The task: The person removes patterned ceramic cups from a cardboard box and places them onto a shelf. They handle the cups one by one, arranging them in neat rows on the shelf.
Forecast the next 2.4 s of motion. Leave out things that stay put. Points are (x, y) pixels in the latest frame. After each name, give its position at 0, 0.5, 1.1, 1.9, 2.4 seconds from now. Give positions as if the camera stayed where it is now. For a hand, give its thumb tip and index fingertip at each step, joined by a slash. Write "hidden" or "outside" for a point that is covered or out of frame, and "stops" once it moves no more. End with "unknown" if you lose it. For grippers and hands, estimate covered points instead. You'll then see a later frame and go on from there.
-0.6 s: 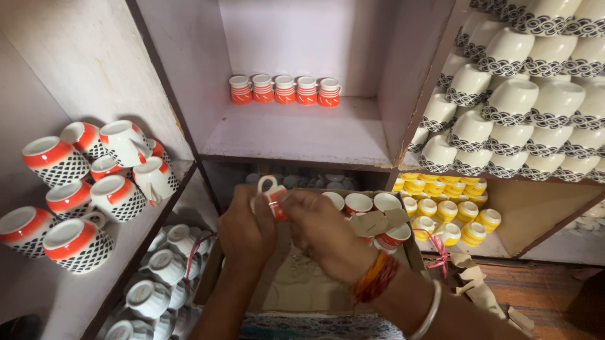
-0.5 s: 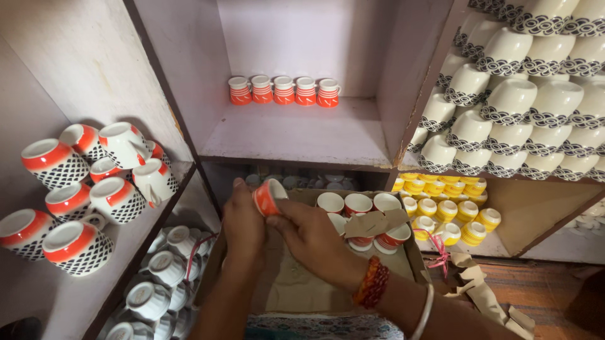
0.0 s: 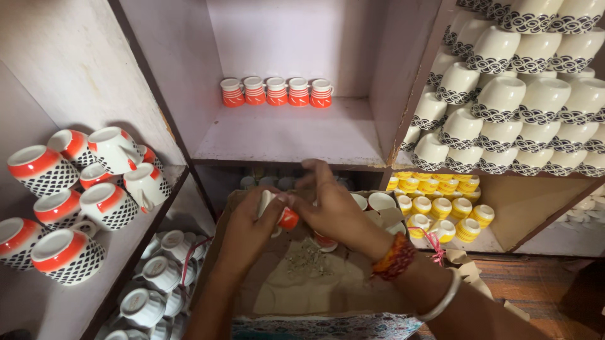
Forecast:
orange and white striped cup: (278, 212) (306, 201) (342, 117) stops
left hand: (283, 199)/(282, 196) (301, 198)/(277, 162) (292, 148)/(270, 137) (296, 147)/(272, 126) (295, 146)/(271, 126)
right hand: (287, 202)/(302, 172) (310, 211)/(290, 186) (327, 124)/(349, 102) (319, 82)/(321, 77) (321, 74)/(323, 72)

